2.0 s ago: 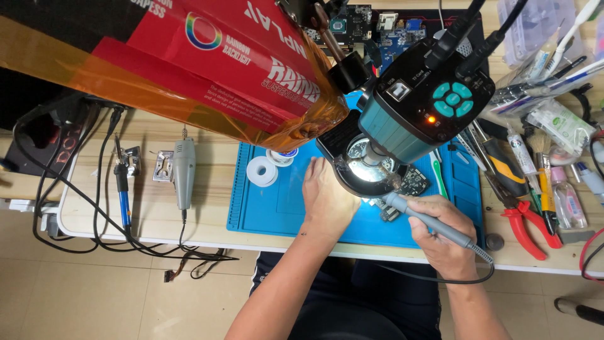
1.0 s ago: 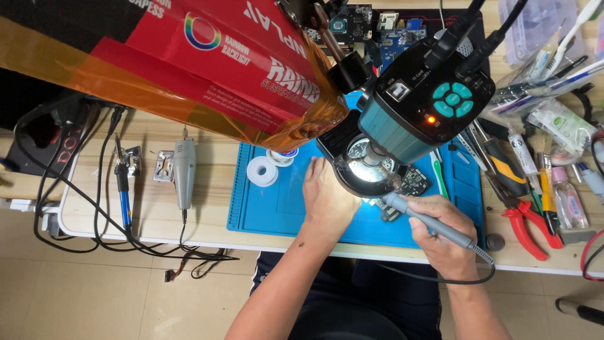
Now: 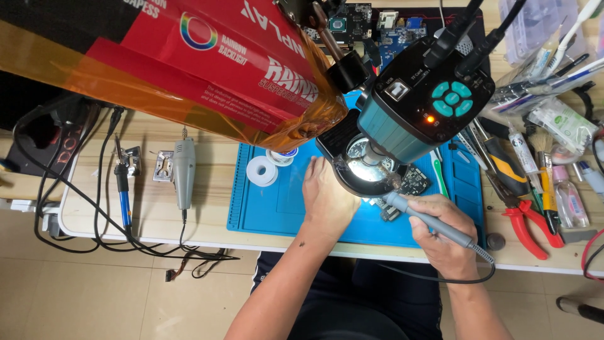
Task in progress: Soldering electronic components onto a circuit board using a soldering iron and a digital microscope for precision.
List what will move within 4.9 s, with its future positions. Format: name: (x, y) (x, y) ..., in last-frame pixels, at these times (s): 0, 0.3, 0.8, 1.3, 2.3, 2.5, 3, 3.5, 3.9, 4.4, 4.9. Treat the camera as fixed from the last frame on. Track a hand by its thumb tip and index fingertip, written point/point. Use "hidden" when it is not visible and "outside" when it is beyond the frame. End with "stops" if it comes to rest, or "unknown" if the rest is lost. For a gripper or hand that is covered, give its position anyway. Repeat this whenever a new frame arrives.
gray soldering iron: (432, 223) (432, 222) (434, 222) (442, 221) (438, 221) (438, 221) (438, 222) (437, 223) (435, 226) (398, 263) (403, 259)
plain white solder spool: (261, 171) (261, 171) (261, 171) (261, 171) (261, 171) (261, 171) (261, 171) (261, 171) (250, 195) (345, 260) (359, 252)
left hand: (352, 181)/(346, 156) (352, 182)/(346, 155) (346, 181)/(345, 170) (343, 180)/(345, 164) (324, 181)/(321, 181) (323, 185)/(322, 178) (304, 187)/(318, 178) (278, 179)/(251, 148) (264, 201)/(250, 176) (356, 259)/(355, 247) (369, 244)/(368, 246)
right hand: (412, 217)/(409, 207) (412, 217)/(409, 207) (413, 217)/(411, 207) (421, 212)/(420, 202) (420, 217)/(420, 204) (419, 218)/(420, 205) (421, 220)/(421, 206) (419, 221)/(421, 206) (419, 223)/(420, 209) (377, 265)/(380, 247) (380, 253)/(384, 244)

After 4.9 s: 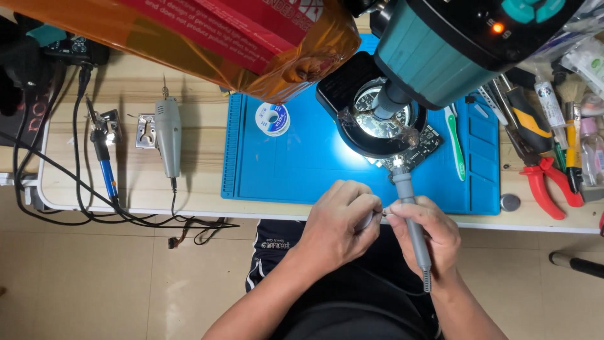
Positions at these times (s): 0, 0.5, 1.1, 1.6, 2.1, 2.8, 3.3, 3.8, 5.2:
gray soldering iron: (413, 225) (444, 192) (440, 195) stops
plain white solder spool: (364, 219) (335, 169) (339, 163) stops
left hand: (377, 210)/(376, 212) (342, 155)/(342, 158) (346, 149)/(342, 152) (341, 150)/(340, 146) stops
right hand: (388, 219)/(392, 209) (425, 179)/(426, 158) (415, 181)/(416, 171) (416, 183)/(417, 174) (413, 186)/(413, 176) stops

